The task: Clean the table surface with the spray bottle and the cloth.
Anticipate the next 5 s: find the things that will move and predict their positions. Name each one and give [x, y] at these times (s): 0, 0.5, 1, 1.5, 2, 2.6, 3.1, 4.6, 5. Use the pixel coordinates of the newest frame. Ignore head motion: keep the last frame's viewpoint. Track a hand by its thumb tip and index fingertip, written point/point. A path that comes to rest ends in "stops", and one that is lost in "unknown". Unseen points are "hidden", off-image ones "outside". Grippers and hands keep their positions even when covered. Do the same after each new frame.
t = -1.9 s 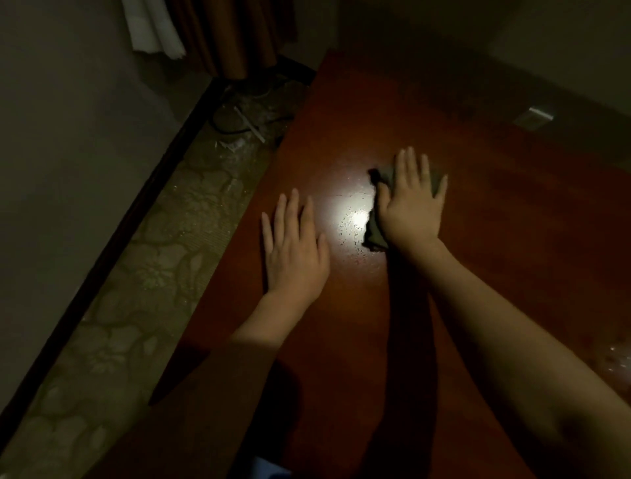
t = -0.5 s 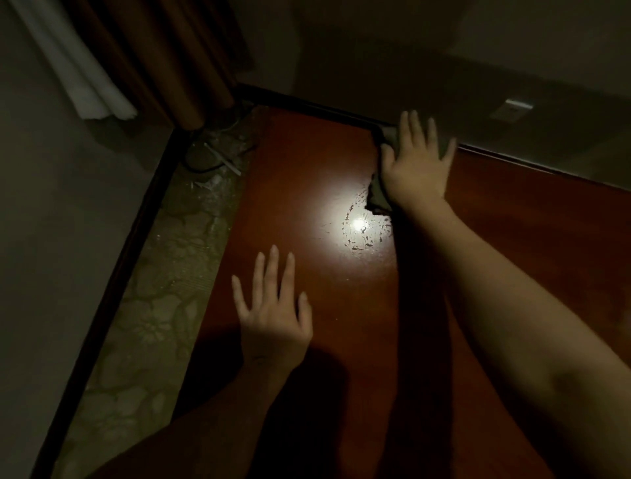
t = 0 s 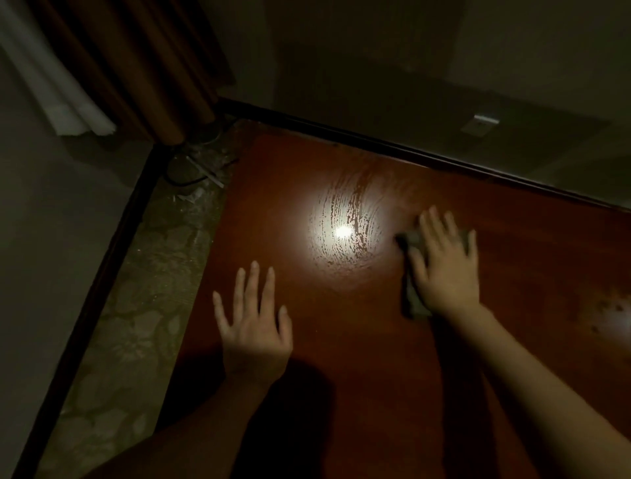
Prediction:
dark green cleaning cloth: [431, 269] [338, 319] [317, 329] [367, 356] [402, 478] outside outside [468, 367] [394, 292]
left hand: [282, 305]/[266, 269] [278, 305]/[266, 269] [277, 310]/[269, 266] [273, 308]/[265, 266] [284, 440]/[291, 387] [280, 451]/[287, 398] [278, 450]/[287, 398] [346, 296]/[334, 258] [346, 298]/[333, 260]
right hand: [408, 246]/[421, 214] [315, 318]/[313, 276] [293, 321]/[298, 277] [350, 327]/[379, 294] [385, 446]/[416, 404] outside outside [450, 341]/[468, 302] [377, 280]/[389, 243]

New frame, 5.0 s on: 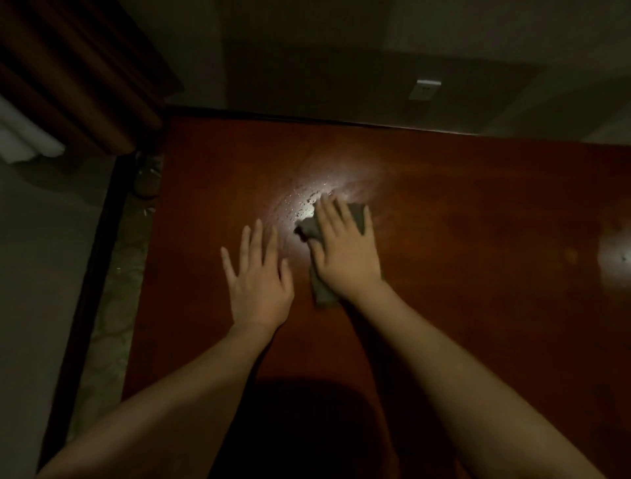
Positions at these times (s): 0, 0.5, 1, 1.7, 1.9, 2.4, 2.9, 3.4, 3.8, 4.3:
dark green cleaning cloth: [332, 249] [387, 159] [403, 223] [419, 292] [420, 223] [435, 350] [369, 420] [361, 382] [432, 450] outside
left hand: [285, 260]/[271, 229] [284, 261]/[269, 227] [284, 262]/[270, 228] [284, 260]/[270, 229] [284, 260]/[270, 230] [282, 259]/[270, 227] [279, 305]/[279, 278] [288, 423]/[277, 378] [289, 429]/[279, 376] [287, 431]/[280, 377]
right hand: [312, 239]/[321, 204] [370, 140]/[391, 115] [379, 205]/[388, 174] [396, 279]/[400, 241] [403, 202]/[425, 175] [407, 333]/[416, 292] [346, 418]/[347, 368] [337, 363]/[354, 319] [408, 421]/[427, 377] outside/[325, 470]

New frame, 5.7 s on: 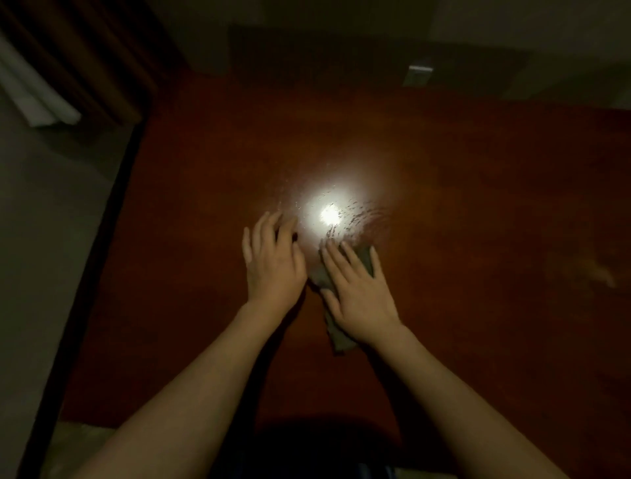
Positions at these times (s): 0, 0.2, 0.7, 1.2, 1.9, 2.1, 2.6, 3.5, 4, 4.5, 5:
dark green cleaning cloth: [344, 292] [423, 268] [379, 232] [375, 147] [362, 149] [409, 217] [376, 208] [419, 334] [328, 358] [436, 324] [490, 378]
left hand: [292, 244]/[290, 224] [317, 213]/[313, 193] [328, 183]/[314, 157] [331, 186]/[315, 164] [330, 189]/[314, 166] [331, 187]/[315, 167] [331, 187]/[317, 161] [286, 319]/[278, 286] [283, 324]/[282, 292] [283, 321]/[280, 286] [312, 293]/[309, 269]
right hand: [324, 288]/[330, 253] [400, 250]/[412, 220] [361, 226]/[362, 199] [356, 128]/[368, 102] [344, 138]/[346, 112] [392, 225]/[386, 193] [358, 199]/[361, 172] [397, 329]/[393, 288] [306, 350]/[309, 307] [420, 304]/[441, 274] [468, 357]/[468, 319]

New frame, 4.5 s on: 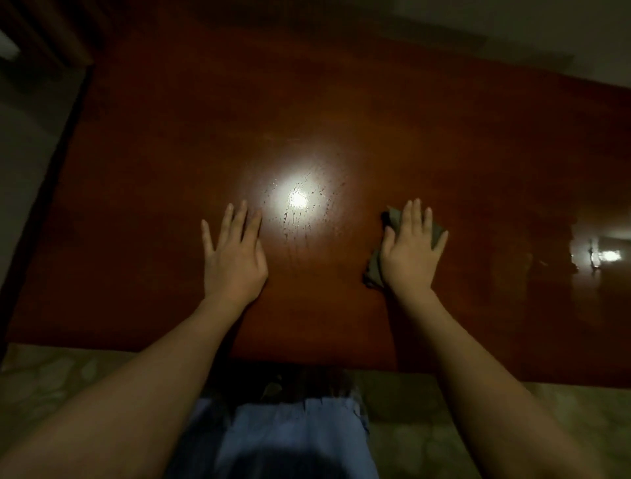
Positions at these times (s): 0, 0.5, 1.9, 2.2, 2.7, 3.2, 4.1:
dark green cleaning cloth: [401, 247] [447, 289] [468, 119] [403, 80] [465, 95] [455, 202] [442, 219]
left hand: [258, 240]/[255, 209] [288, 210]/[285, 192] [352, 127]/[339, 109] [352, 130]/[339, 111] [354, 128]/[339, 110] [347, 130]/[337, 106] [340, 260]/[319, 227]
right hand: [387, 228]/[407, 202] [429, 272]/[429, 243] [454, 100]/[467, 82] [385, 59]/[392, 36] [452, 73]/[466, 55] [434, 201]/[426, 171] [425, 200]/[437, 171]

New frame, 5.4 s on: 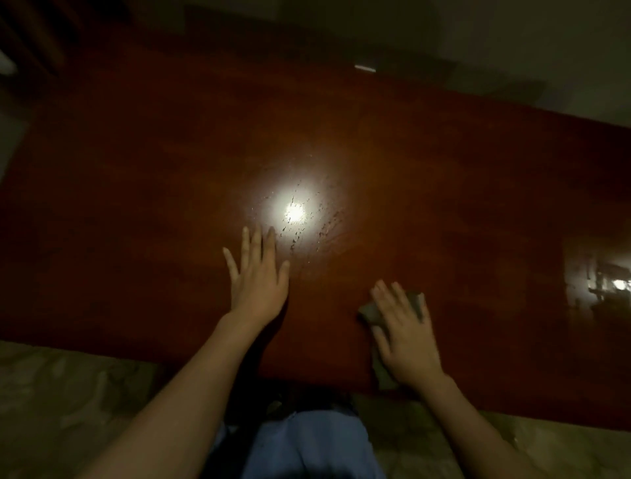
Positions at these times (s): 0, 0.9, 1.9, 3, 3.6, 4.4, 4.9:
dark green cleaning cloth: [392, 336] [438, 200] [393, 107] [432, 266] [383, 342] [423, 376] [398, 269]
left hand: [286, 255]/[268, 222] [330, 159]/[311, 135] [326, 170]/[308, 149] [319, 192]/[310, 167] [304, 290]/[292, 263] [316, 286]/[317, 266] [348, 248]/[349, 231]
right hand: [370, 323]/[373, 290] [419, 185]/[423, 165] [377, 89]/[390, 68] [410, 258]/[409, 229] [364, 344]/[359, 306] [402, 382]/[393, 339] [380, 258]/[381, 230]

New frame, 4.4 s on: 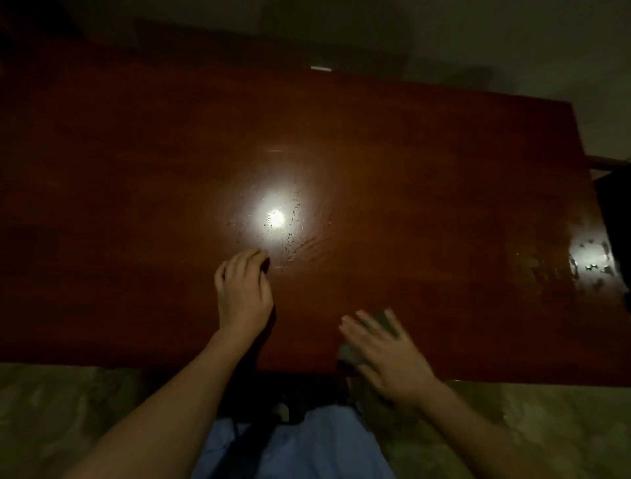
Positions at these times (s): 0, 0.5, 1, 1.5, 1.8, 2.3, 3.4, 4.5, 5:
dark green cleaning cloth: [373, 352] [345, 252] [395, 169] [421, 179] [376, 124] [407, 108] [353, 240] [422, 282] [385, 360]
left hand: [260, 275]/[263, 256] [291, 236]/[293, 220] [324, 168]/[320, 160] [317, 162]/[306, 147] [316, 165]/[306, 148] [315, 166]/[305, 147] [312, 165]/[305, 142] [311, 282]/[300, 254] [309, 283]/[301, 256]
right hand: [353, 360]/[343, 319] [325, 243]/[327, 217] [380, 152]/[394, 129] [402, 172]/[402, 152] [361, 108]/[373, 87] [395, 93]/[407, 77] [338, 241]/[331, 214] [407, 265]/[423, 239] [372, 369]/[359, 327]

